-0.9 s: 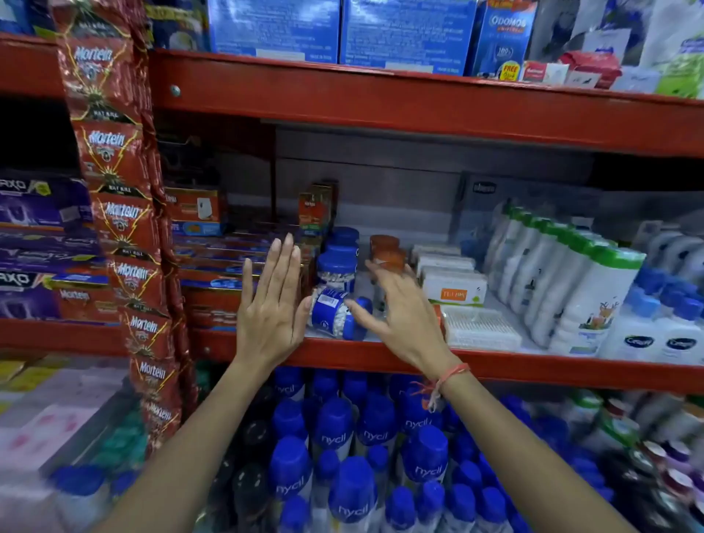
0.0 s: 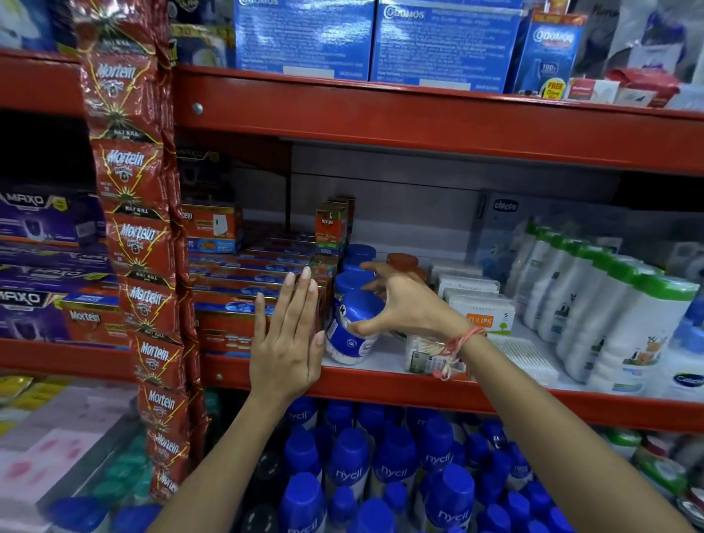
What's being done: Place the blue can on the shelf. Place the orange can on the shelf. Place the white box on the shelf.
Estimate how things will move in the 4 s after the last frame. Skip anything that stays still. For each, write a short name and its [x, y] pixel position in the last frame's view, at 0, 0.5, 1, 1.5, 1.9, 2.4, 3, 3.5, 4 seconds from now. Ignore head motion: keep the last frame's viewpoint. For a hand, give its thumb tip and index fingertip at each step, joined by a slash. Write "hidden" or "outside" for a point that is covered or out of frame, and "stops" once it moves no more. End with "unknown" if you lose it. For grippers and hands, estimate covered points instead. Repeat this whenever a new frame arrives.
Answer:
orange-lidded cotton bud can: [429, 356] [429, 356] [436, 353] [430, 343] [411, 336] stops
white Tulips cotton bud box: [521, 359] [521, 359] [521, 359] [521, 359] [521, 359] [521, 359] [490, 358] [485, 342] [488, 346]
right hand: [352, 329]/[361, 275] [344, 335]/[343, 266] [456, 376]/[451, 317] [454, 356]/[443, 296] [421, 339]/[402, 276] [443, 322]/[441, 292] [448, 340]/[506, 334] [454, 334]/[522, 307] [452, 343]/[533, 317]

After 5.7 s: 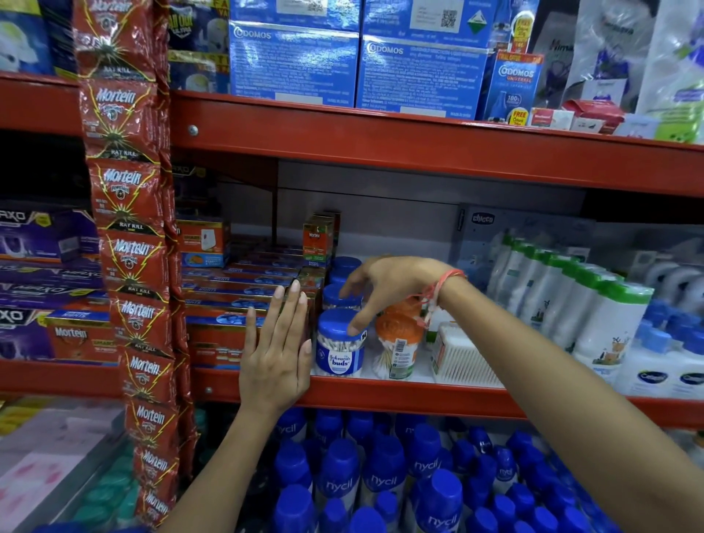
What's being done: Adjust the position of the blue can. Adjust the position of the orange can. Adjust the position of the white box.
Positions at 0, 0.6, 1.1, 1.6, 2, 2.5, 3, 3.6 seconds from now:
white Tulips cotton bud box: [468, 356] [468, 356] [468, 356] [468, 356] [468, 356] [478, 354] [483, 343] [479, 355]
right hand: [347, 333]/[339, 300] [417, 323]/[425, 315] unknown

